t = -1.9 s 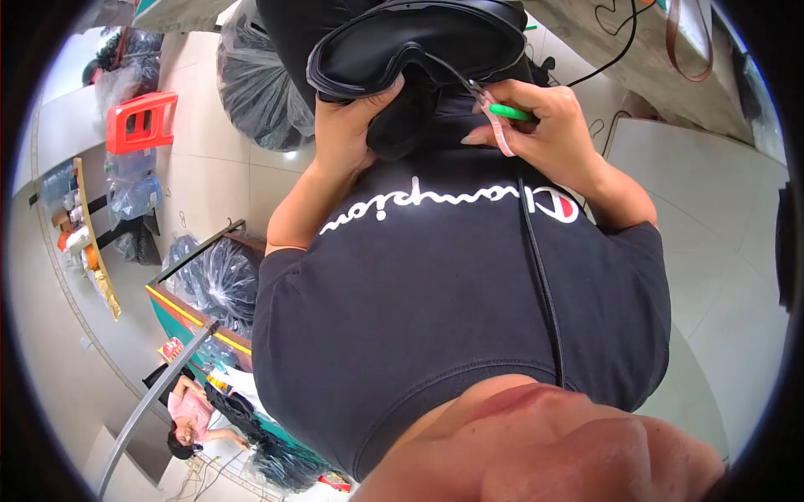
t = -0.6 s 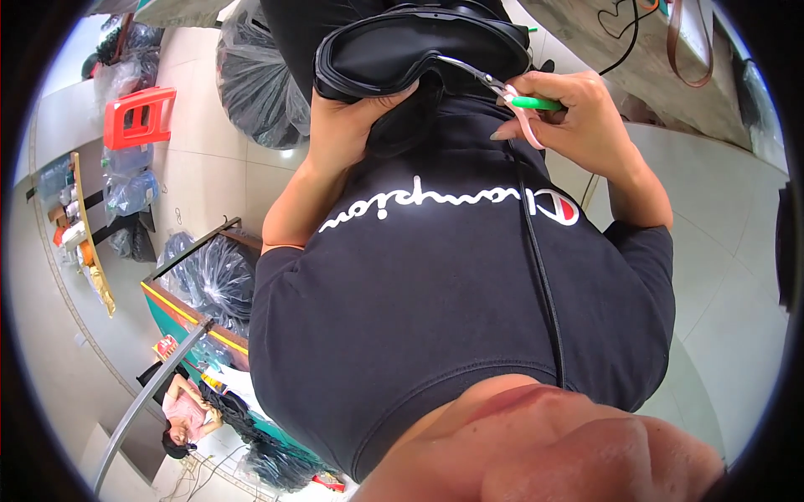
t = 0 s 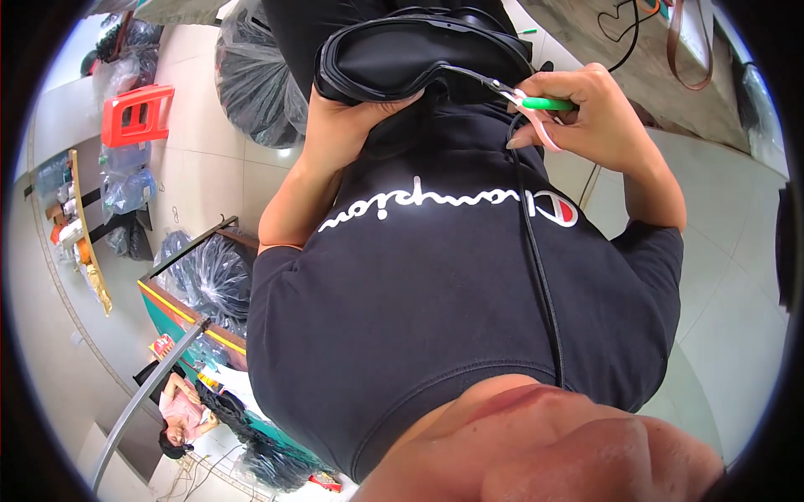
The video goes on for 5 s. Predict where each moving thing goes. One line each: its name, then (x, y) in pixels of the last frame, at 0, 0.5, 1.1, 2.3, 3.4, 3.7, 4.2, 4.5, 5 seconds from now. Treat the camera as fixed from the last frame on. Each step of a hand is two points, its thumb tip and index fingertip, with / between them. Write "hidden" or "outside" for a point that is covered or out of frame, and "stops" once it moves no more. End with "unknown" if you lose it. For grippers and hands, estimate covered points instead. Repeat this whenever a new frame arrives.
stack of black leather goggle-shaped pieces: (421, 56) (423, 67) (426, 84) (430, 89) (431, 89) (430, 91) (457, 94) (449, 93) (432, 110)
scissors with pink and green handles: (516, 97) (524, 99) (528, 104) (531, 105) (538, 94) (471, 54) (448, 14) (480, 26) (524, 45)
left hand: (413, 99)/(402, 52) (417, 107)/(406, 56) (422, 118)/(422, 74) (428, 123)/(434, 84) (432, 120)/(436, 80) (435, 120)/(442, 79) (455, 134)/(467, 95) (438, 132)/(447, 85) (393, 85)/(419, 73)
right hand: (533, 116)/(528, 108) (544, 121)/(539, 108) (556, 120)/(542, 106) (565, 114)/(550, 108) (570, 101)/(553, 83) (479, 93)/(464, 52) (404, 3)/outside outside (526, 40)/(516, 8)

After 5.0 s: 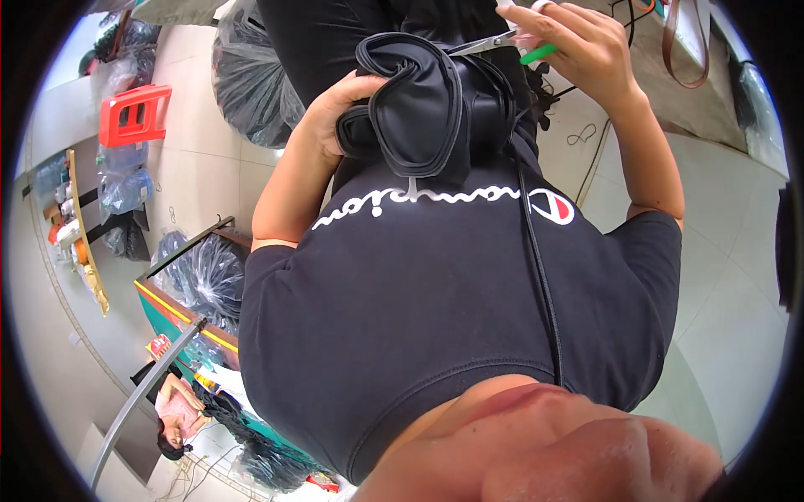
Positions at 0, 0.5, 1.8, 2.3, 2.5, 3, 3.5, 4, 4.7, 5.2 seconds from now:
scissors with pink and green handles: (515, 39) (487, 36) (481, 41) (477, 41) (476, 43) (492, 38) (485, 38) (484, 39) (485, 41) (480, 44)
left hand: (386, 81)/(412, 69) (391, 75)/(425, 86) (397, 82)/(425, 89) (396, 83)/(426, 88) (396, 81)/(426, 87) stops
right hand: (518, 34)/(507, 2) (488, 21)/outside (484, 25)/(463, 1) (480, 27)/(460, 1) (483, 23)/outside (498, 26)/outside (491, 31)/outside (492, 33)/outside (490, 35)/outside (488, 33)/outside

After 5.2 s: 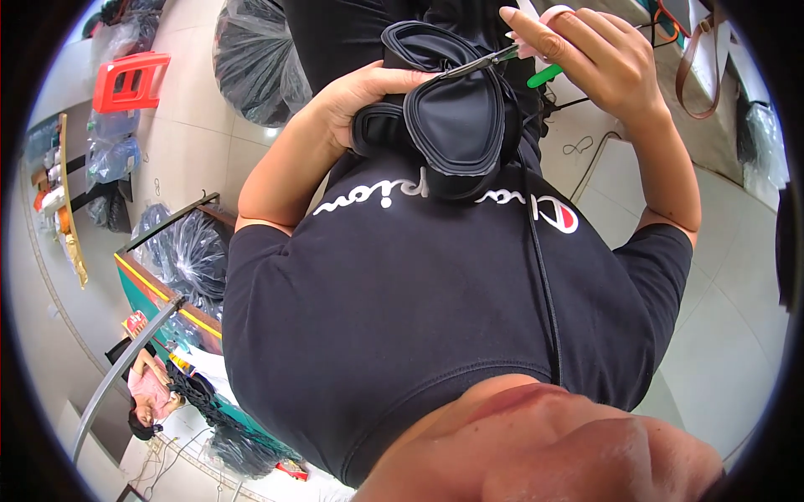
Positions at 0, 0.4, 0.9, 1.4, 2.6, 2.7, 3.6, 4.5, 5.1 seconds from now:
stack of black leather goggle-shaped pieces: (445, 108) (444, 107) (444, 106) (452, 117) (441, 49) (441, 56) (441, 62) (361, 29) (399, 36)
scissors with pink and green handles: (519, 50) (509, 52) (549, 24) (451, 51) hidden hidden hidden hidden hidden
green-handled pointed tool: hidden hidden hidden hidden hidden (568, 17) (491, 46) (598, 16) (517, 41)
right hand: (528, 40)/(510, 2) (515, 43)/(501, 3) (547, 8)/outside (453, 69)/(452, 48) outside outside/(563, 20) (443, 24)/(445, 6) (585, 19)/(599, 20) (447, 38)/(447, 23)

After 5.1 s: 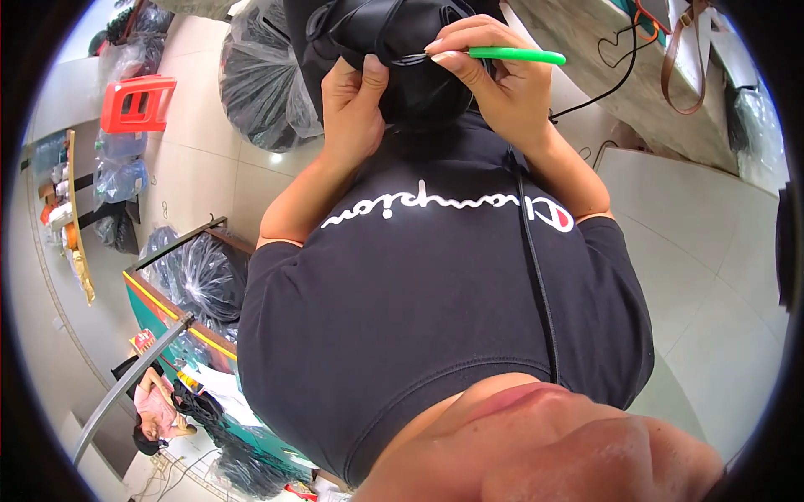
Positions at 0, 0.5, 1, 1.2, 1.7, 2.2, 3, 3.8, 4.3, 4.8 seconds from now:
stack of black leather goggle-shaped pieces: (400, 56) (405, 59) (363, 65) (382, 60) (415, 62) (416, 55) (407, 56) (415, 72) (418, 72) (421, 66)
green-handled pointed tool: (500, 54) (490, 87) (668, 27) (603, 8) (466, 38) (557, 40) (513, 52) (502, 48) (530, 65) (523, 66)
left hand: (372, 58)/(390, 34) (386, 51)/(396, 37) (275, 56)/(285, 19) (293, 47)/(306, 12) (372, 56)/(394, 34) (326, 39)/outside (434, 94)/(419, 23) (451, 92)/(464, 65) (421, 66)/(403, 65) (422, 32)/(437, 33)
right hand: (441, 56)/(440, 43) (453, 50)/(443, 45) (644, 4)/(635, 1) outside (451, 18)/(467, 7) (553, 17)/(542, 14) (463, 28)/(508, 48) (455, 12)/(491, 20) (463, 9)/(501, 23) (462, 12)/(479, 12)

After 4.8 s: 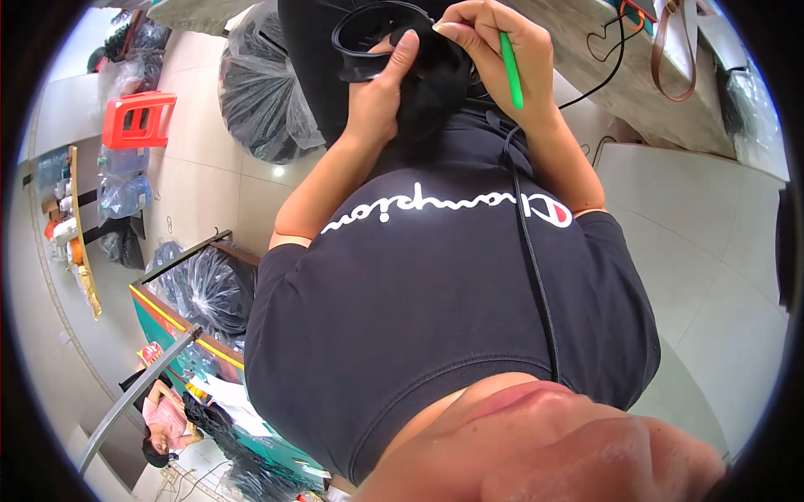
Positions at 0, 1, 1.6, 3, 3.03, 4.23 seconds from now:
stack of black leather goggle-shaped pieces: (412, 69) (374, 54) (375, 51) (409, 72) (408, 73) (400, 92)
green-handled pointed tool: (509, 63) (546, 89) (557, 71) (561, 46) (552, 41) (487, 62)
left hand: (412, 37)/(427, 38) (384, 42)/outside (418, 53)/(420, 32) (380, 38)/(408, 22) (374, 37)/(409, 26) (409, 109)/(415, 78)
right hand: (447, 15)/(463, 13) (485, 39)/(531, 67) (496, 35)/(541, 61) outside/(534, 10) (489, 3)/(519, 19) (432, 53)/(478, 61)

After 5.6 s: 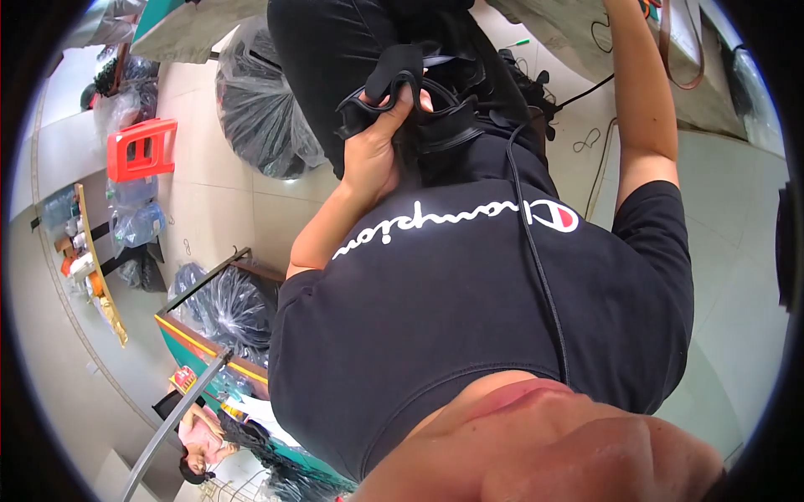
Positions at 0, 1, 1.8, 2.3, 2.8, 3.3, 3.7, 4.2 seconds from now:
stack of black leather goggle-shaped pieces: (415, 100) (402, 104) stops
scissors with pink and green handles: hidden (470, 112) (467, 129) (464, 127) stops
left hand: (407, 92)/(418, 81) (401, 99)/(400, 85) (409, 107)/(392, 105) (409, 108)/(392, 104) (406, 106)/(385, 106) (411, 112)/(396, 95) (416, 111)/(395, 110) (415, 107)/(398, 105)
right hand: outside (475, 133)/(474, 127) (480, 145)/(472, 137) (479, 146)/(463, 133) (473, 137)/(458, 120) (472, 140)/(456, 127) stops

